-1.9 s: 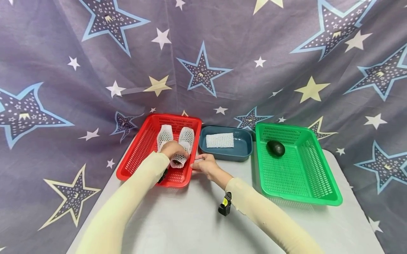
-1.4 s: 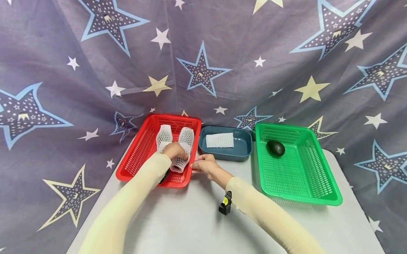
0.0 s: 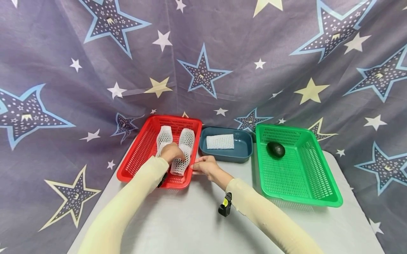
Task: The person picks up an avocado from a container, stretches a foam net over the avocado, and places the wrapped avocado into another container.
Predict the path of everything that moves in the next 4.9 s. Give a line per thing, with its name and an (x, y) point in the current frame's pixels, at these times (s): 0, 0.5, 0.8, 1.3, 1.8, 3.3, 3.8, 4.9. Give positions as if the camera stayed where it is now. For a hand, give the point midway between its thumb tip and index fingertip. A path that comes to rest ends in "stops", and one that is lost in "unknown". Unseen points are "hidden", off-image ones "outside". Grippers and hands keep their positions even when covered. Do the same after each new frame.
dark green avocado: (275, 150) (275, 150) (275, 150) (275, 150) (275, 150) (274, 149) (279, 143) (272, 135)
left hand: (176, 156) (185, 142) (201, 135) (246, 162) (255, 168) (255, 170) (254, 169) (249, 164)
right hand: (187, 165) (193, 161) (214, 142) (256, 121) (268, 129) (270, 147) (275, 141) (267, 135)

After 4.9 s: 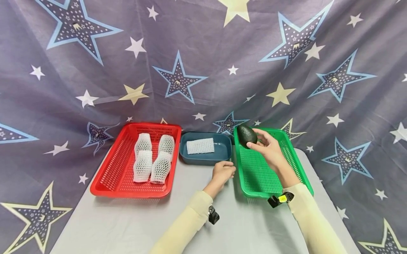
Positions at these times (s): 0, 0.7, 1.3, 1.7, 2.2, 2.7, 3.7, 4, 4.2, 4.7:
dark green avocado: (247, 136) (226, 154) (217, 158) (214, 161) (212, 163) (210, 168) (208, 175) stops
left hand: (229, 165) (210, 146) (205, 153) (202, 157) (201, 159) (199, 165) (197, 173) stops
right hand: (244, 137) (223, 153) (218, 156) (217, 158) (215, 161) (212, 166) (207, 173) stops

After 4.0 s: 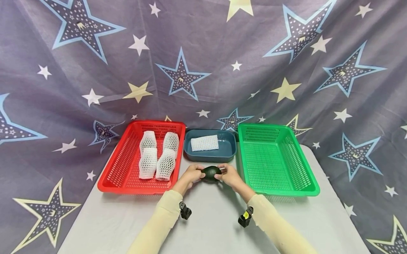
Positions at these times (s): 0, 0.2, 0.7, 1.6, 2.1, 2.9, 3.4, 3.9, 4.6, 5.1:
white foam net sleeve: (205, 143) (205, 143) (205, 143) (205, 143) (205, 143) (205, 143) (200, 145) (200, 145) (203, 136) (210, 132)
right hand: (211, 171) (211, 171) (211, 172) (210, 150) (209, 138) (207, 145) (207, 151) (208, 150) (211, 139) (220, 135)

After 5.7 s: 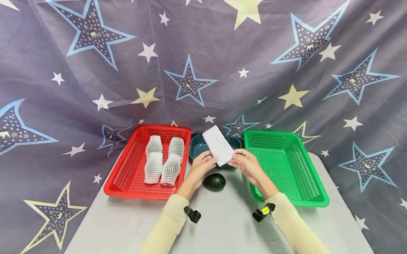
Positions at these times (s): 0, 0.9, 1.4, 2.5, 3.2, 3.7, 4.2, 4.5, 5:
white foam net sleeve: (218, 145) (217, 149) (211, 157) (215, 159) (220, 169) (223, 172) (222, 175) (221, 176) (219, 177)
left hand: (210, 155) (207, 154) (213, 162) (211, 162) (209, 166) (210, 169) (209, 171) stops
right hand: (226, 154) (221, 158) (216, 160) (215, 159) (221, 166) (223, 170) (224, 176) (223, 177) (222, 179)

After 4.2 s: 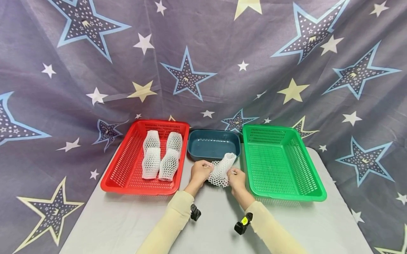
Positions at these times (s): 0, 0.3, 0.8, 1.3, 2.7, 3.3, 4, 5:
left hand: (207, 167) (206, 167) (204, 167) (200, 169) stops

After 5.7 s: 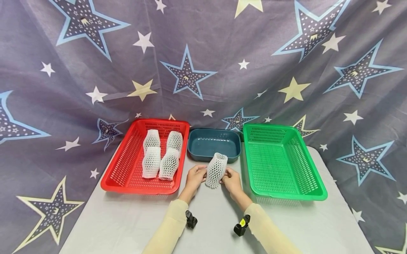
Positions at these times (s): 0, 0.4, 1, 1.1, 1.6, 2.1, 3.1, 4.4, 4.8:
dark green avocado: (216, 171) (214, 169) (214, 161) (214, 159) (215, 157) (217, 155) (214, 154) (213, 151) (205, 144)
white foam net sleeve: (216, 171) (214, 169) (214, 160) (214, 158) (215, 157) (217, 154) (214, 154) (213, 151) (205, 144)
left hand: (202, 167) (206, 171) (204, 166) (205, 165) (205, 165) (207, 164) (206, 161) (207, 158) (202, 151)
right hand: (216, 173) (214, 172) (213, 167) (213, 167) (213, 166) (214, 164) (217, 160) (215, 158) (208, 153)

